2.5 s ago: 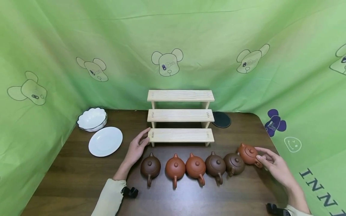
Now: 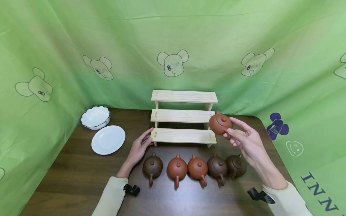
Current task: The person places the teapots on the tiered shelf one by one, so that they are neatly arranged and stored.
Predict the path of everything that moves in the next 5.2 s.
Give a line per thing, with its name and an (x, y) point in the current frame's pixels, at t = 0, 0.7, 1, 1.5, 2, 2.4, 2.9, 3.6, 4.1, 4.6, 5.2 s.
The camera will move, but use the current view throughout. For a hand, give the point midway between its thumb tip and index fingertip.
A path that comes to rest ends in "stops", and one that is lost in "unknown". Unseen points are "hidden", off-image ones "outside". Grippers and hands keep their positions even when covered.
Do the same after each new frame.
small red clay teapot: (220, 124) (195, 107) (186, 101) (179, 97) (175, 93) stops
right hand: (231, 124) (204, 106) (194, 100) (185, 95) (182, 90) (180, 88) (180, 87) (180, 87) (183, 91) (189, 97) (191, 104)

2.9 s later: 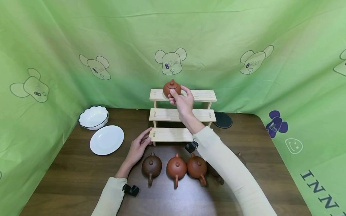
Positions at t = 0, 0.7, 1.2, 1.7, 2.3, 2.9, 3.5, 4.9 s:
right hand: (178, 86) (178, 86) (181, 90) (187, 96) (189, 104) (201, 118) (220, 132) (245, 159)

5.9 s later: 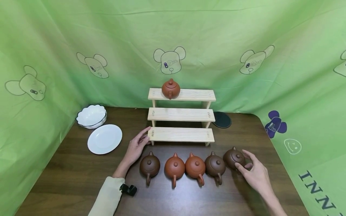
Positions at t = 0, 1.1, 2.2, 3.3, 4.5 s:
dark brown clay teapot: (234, 158) (233, 159) (233, 156) (225, 133) (208, 104)
right hand: (243, 158) (247, 171) (241, 167) (232, 144) (215, 110)

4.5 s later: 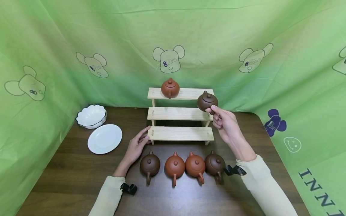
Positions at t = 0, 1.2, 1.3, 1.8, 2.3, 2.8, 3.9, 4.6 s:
dark brown clay teapot: (208, 102) (198, 91) stops
right hand: (214, 108) (201, 95) (201, 95) (201, 94) (204, 97) (211, 104) (222, 143) (226, 158)

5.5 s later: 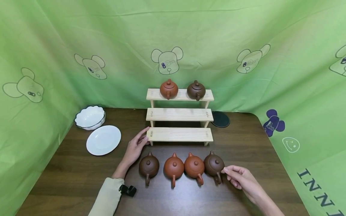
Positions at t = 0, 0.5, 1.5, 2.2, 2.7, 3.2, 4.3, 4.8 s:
dark brown clay teapot: (214, 164) (214, 164) (215, 164) (217, 154) (207, 143) (194, 133) (172, 116) (168, 112)
right hand: (227, 173) (223, 181) (220, 180) (221, 168) (210, 157) (195, 146) (171, 125) (165, 120)

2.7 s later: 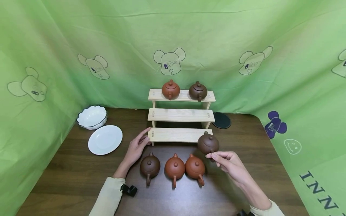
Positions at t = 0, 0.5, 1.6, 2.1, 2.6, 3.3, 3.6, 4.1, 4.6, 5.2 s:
dark brown clay teapot: (208, 144) (195, 134) (174, 116) (169, 113) stops
right hand: (211, 158) (197, 147) (172, 125) (167, 121) (165, 120) (166, 121) (169, 122) (177, 126) (184, 133) (196, 146)

